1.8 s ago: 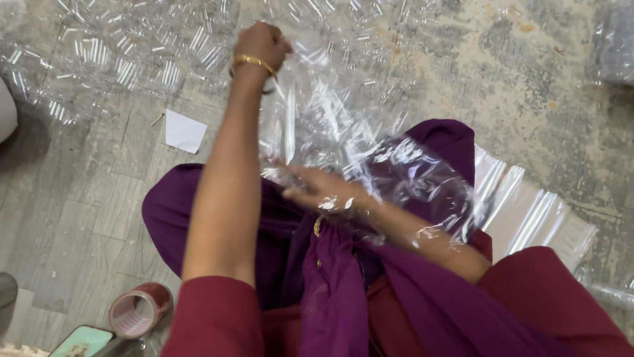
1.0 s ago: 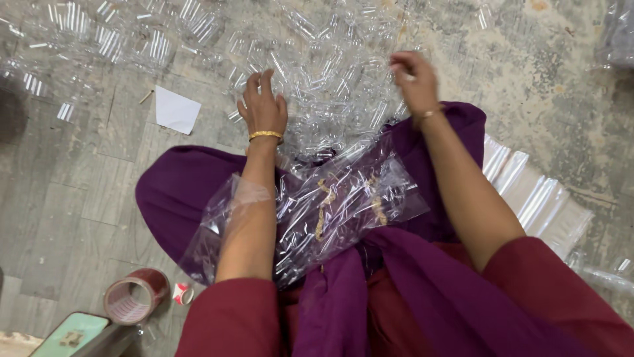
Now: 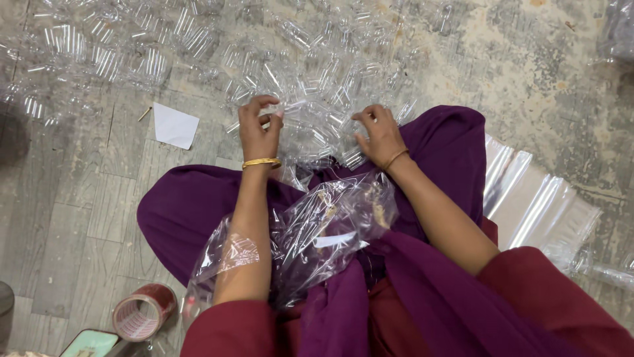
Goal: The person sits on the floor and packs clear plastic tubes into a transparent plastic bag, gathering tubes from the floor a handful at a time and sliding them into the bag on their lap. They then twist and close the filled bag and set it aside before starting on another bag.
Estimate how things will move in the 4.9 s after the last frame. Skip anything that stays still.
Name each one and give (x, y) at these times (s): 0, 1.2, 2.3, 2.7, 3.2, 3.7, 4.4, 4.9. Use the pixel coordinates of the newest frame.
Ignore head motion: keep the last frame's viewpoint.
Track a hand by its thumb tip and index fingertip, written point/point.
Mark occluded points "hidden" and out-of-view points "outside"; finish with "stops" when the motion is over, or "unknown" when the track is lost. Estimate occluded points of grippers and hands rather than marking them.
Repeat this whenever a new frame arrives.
bunch of clear plastic tubes: (315, 121) (319, 131) (301, 134) (322, 128) (319, 107) (315, 103) (315, 106) (329, 111)
left hand: (282, 113)/(274, 102) (323, 146)/(312, 110) (278, 135)/(266, 107) (295, 149)/(296, 120) (293, 136)/(284, 106) (288, 133)/(278, 102) (284, 134)/(276, 103) (290, 143)/(289, 113)
right hand: (357, 135)/(357, 121) (337, 107)/(332, 109) (327, 154)/(329, 133) (347, 105)/(347, 88) (380, 108)/(389, 104) (368, 122)/(372, 116) (345, 120)/(348, 118) (380, 89)/(371, 105)

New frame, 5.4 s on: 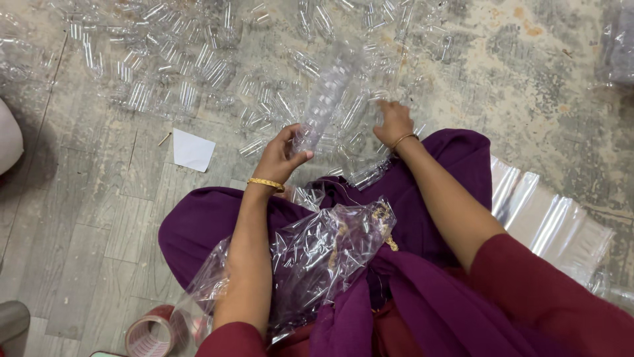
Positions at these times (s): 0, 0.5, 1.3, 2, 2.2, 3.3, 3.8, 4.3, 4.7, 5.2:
transparent plastic bag: (292, 263) (292, 263) (272, 232) (205, 173) (223, 163) (429, 198) (413, 208) (407, 217) stops
bunch of clear plastic tubes: (327, 99) (333, 71) (418, 74) (391, 94) (380, 103) hidden (393, 217) (384, 223) stops
left hand: (312, 156)/(304, 128) (340, 130)/(331, 102) (346, 182)/(344, 177) (321, 100)/(313, 91) (332, 71)/(325, 71) (501, 242)/(497, 217) (461, 295)/(492, 298) (319, 170)/(326, 149) (274, 184)/(254, 179) (287, 161)/(269, 140)
right hand: (373, 120)/(378, 93) (338, 153)/(343, 122) (439, 133)/(450, 104) (451, 112)/(448, 83) (439, 109)/(432, 81) (460, 260)/(445, 243) (374, 141)/(374, 141) (353, 185)/(347, 170) (338, 179)/(334, 172) (328, 174)/(328, 167)

